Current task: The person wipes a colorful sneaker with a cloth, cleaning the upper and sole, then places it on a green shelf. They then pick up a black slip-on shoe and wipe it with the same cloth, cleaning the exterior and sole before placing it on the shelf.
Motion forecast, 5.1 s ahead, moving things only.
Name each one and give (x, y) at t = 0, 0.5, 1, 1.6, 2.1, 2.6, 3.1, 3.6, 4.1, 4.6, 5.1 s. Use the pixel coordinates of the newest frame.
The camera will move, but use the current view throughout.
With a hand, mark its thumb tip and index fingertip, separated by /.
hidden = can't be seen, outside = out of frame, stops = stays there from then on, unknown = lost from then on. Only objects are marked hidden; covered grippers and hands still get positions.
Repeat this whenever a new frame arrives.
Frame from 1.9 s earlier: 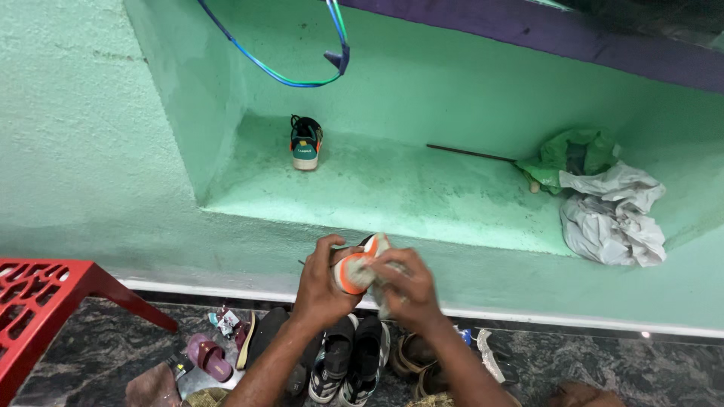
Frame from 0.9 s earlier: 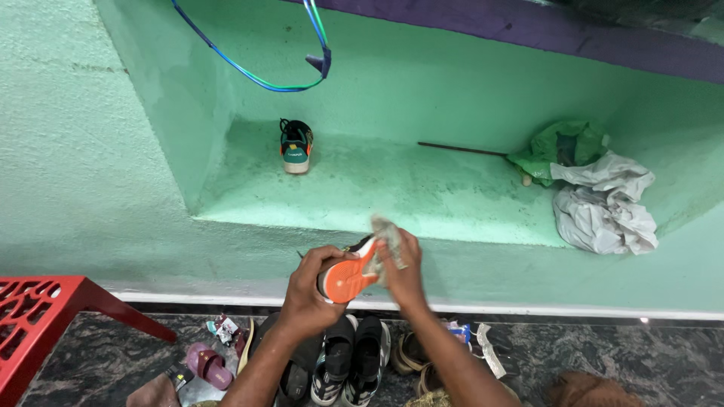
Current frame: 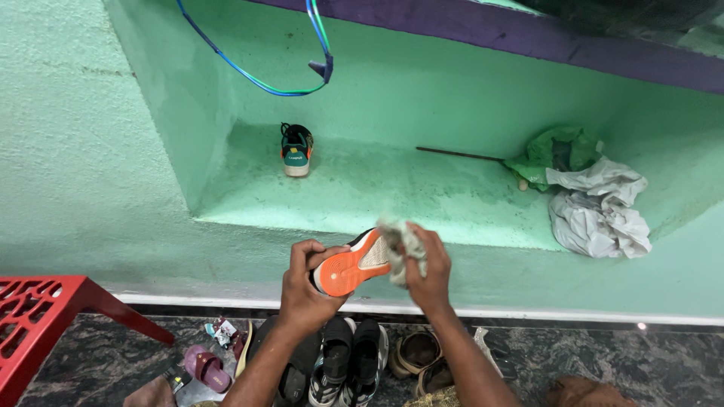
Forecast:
black sneaker with orange sole: (353, 263) (353, 267) (353, 257) (353, 272) (365, 295) (355, 293) (349, 296) (340, 289) (350, 309) (348, 309) (340, 310)
grey-green wiping cloth: (403, 249) (396, 242) (407, 244) (410, 241) (400, 237) (391, 260) (387, 263) (386, 261) (385, 254) (372, 260) (358, 253)
left hand: (355, 285)/(321, 249) (354, 287)/(320, 251) (343, 289)/(330, 246) (342, 276)/(347, 253) (354, 286)/(369, 277) (328, 249)/(364, 260) (326, 251)/(360, 258) (337, 261)/(351, 241) (346, 266)/(364, 279) (329, 247)/(359, 270) (323, 243)/(353, 256)
right hand: (410, 255)/(406, 227) (401, 247)/(394, 225) (398, 241)/(399, 223) (431, 237)/(415, 221) (395, 237)/(395, 224) (386, 247)/(390, 227) (390, 242)/(386, 235) (390, 247)/(392, 223) (376, 249)/(380, 235) (366, 269)/(363, 254) (360, 269)/(353, 248)

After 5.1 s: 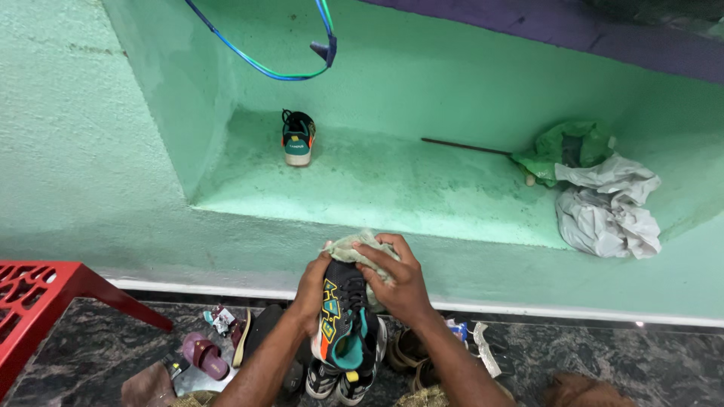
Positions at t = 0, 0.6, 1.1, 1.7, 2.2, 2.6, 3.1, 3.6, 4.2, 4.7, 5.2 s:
black sneaker with orange sole: (343, 311) (318, 283) (332, 281) (347, 263) (344, 278) (344, 283) (349, 272) (359, 279) (339, 258) (345, 264) (359, 278)
grey-green wiping cloth: (362, 253) (375, 263) (360, 264) (377, 251) (366, 263) (367, 265) (374, 255) (398, 227) (369, 301) (355, 292) (382, 262)
left hand: (327, 242)/(358, 256) (292, 223)/(334, 243) (297, 233)/(319, 240) (346, 282)/(348, 272) (337, 289)/(337, 280) (338, 268)/(331, 266) (343, 256)/(331, 243) (343, 281)/(352, 241) (317, 261)/(323, 239) (320, 268)/(324, 244) (336, 279)/(346, 253)
right hand: (364, 270)/(357, 248) (393, 256)/(382, 238) (335, 300)/(347, 247) (354, 278)/(368, 238) (351, 302)/(367, 247) (352, 302)/(362, 253) (358, 290)/(369, 245) (393, 232)/(394, 213) (364, 285)/(357, 279) (348, 289)/(346, 283) (377, 260)/(377, 247)

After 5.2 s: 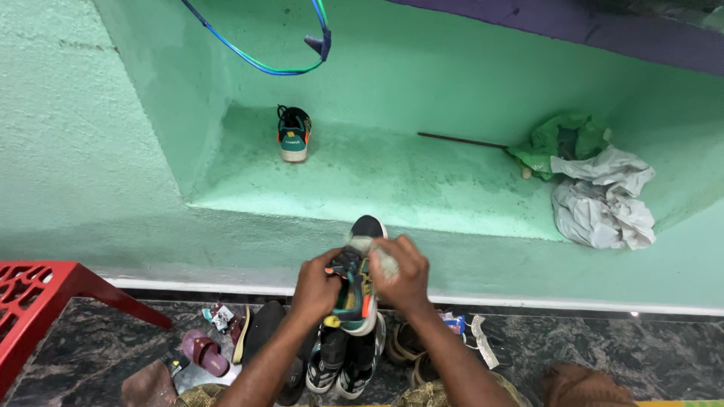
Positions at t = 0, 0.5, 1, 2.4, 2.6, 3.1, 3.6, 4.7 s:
black sneaker with orange sole: (356, 275) (350, 276) (327, 245) (339, 263) (343, 265) (336, 242) (341, 252) (324, 255)
grey-green wiping cloth: (379, 258) (379, 252) (364, 319) (351, 229) (373, 205) (333, 250) (371, 212) (347, 232)
left hand: (333, 275)/(343, 249) (331, 279)/(338, 248) (303, 254)/(306, 229) (318, 270)/(327, 238) (317, 275)/(330, 238) (313, 252)/(316, 238) (319, 257)/(329, 225) (310, 252)/(310, 236)
right hand: (374, 255)/(374, 242) (373, 246)/(377, 240) (359, 312)/(353, 302) (356, 248)/(358, 223) (377, 219)/(382, 199) (339, 262)/(335, 240) (366, 224)/(375, 210) (342, 246)/(349, 222)

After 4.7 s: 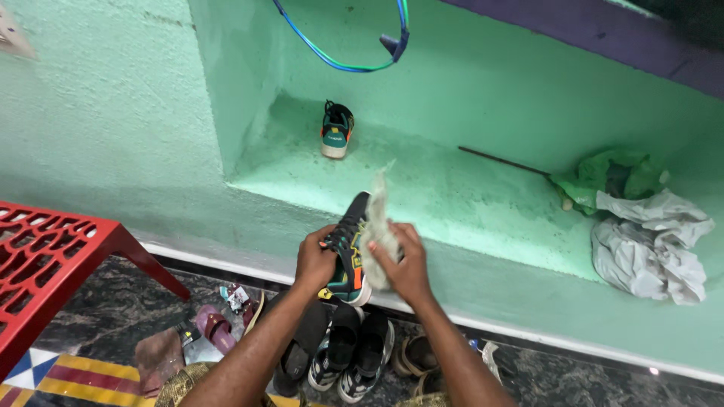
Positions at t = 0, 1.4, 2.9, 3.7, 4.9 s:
black sneaker with orange sole: (350, 251) (385, 254) (362, 243) (355, 257) (356, 246)
grey-green wiping cloth: (379, 232) (437, 236) (401, 245) (392, 246) (408, 230)
left hand: (337, 246)/(339, 230) (315, 246)/(351, 233) (365, 266)/(360, 242) (369, 286)/(361, 273) (357, 241)/(367, 254)
right hand: (372, 246)/(382, 222) (443, 265)/(425, 234) (389, 265)/(383, 242) (395, 245)/(392, 227) (407, 238)/(414, 227)

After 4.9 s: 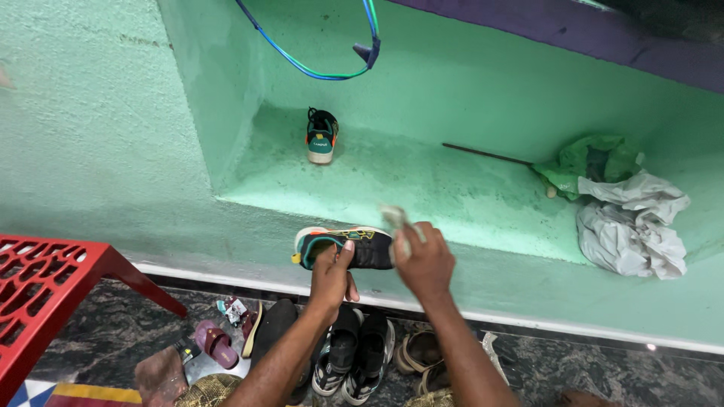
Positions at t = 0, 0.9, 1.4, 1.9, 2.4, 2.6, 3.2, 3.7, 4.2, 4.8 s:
black sneaker with orange sole: (348, 248) (360, 246) (365, 265) (347, 236) (361, 244) (356, 240) (338, 227) (365, 233) (354, 237) (360, 239)
grey-green wiping cloth: (399, 228) (413, 276) (428, 269) (388, 252) (376, 299) (385, 304) (373, 261) (397, 263) (386, 264) (371, 298)
left hand: (350, 243)/(360, 255) (324, 250)/(327, 245) (344, 245)/(369, 255) (322, 234)/(345, 231) (332, 236)/(359, 240) (327, 233)/(353, 234) (321, 222)/(340, 222) (361, 243)/(357, 231) (346, 238)/(350, 238) (355, 243)/(346, 219)
right hand: (399, 236)/(404, 225) (400, 244)/(399, 226) (412, 233)/(405, 220) (398, 238)/(395, 226) (391, 247)/(386, 239) (382, 256)/(380, 242) (373, 289)/(374, 271) (352, 277)/(355, 267) (361, 300)/(353, 269) (373, 295)/(359, 272)

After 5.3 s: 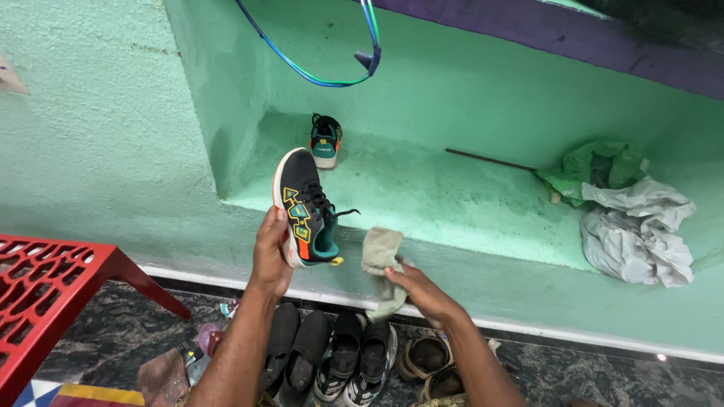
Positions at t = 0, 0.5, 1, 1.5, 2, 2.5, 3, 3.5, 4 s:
black sneaker with orange sole: (304, 209) (332, 236) (366, 255) (354, 260) (357, 260) (355, 247) (321, 230) (340, 248) (336, 246)
grey-green wiping cloth: (384, 268) (336, 312) (388, 272) (378, 294) (367, 317) (357, 341) (417, 257) (371, 283) (372, 262)
left hand: (280, 210)/(299, 203) (311, 225)/(337, 231) (354, 248)/(363, 266) (347, 240)/(348, 221) (353, 244)/(344, 228) (349, 236)/(347, 212) (280, 212)/(319, 210) (308, 220)/(346, 232) (307, 225)/(338, 236)
right hand: (390, 269)/(380, 270) (347, 317)/(353, 280) (369, 310)/(377, 298) (371, 287)/(373, 289) (363, 304)/(365, 297) (359, 328)/(352, 306) (412, 281)/(420, 263) (365, 278)/(364, 271) (355, 280)/(353, 263)

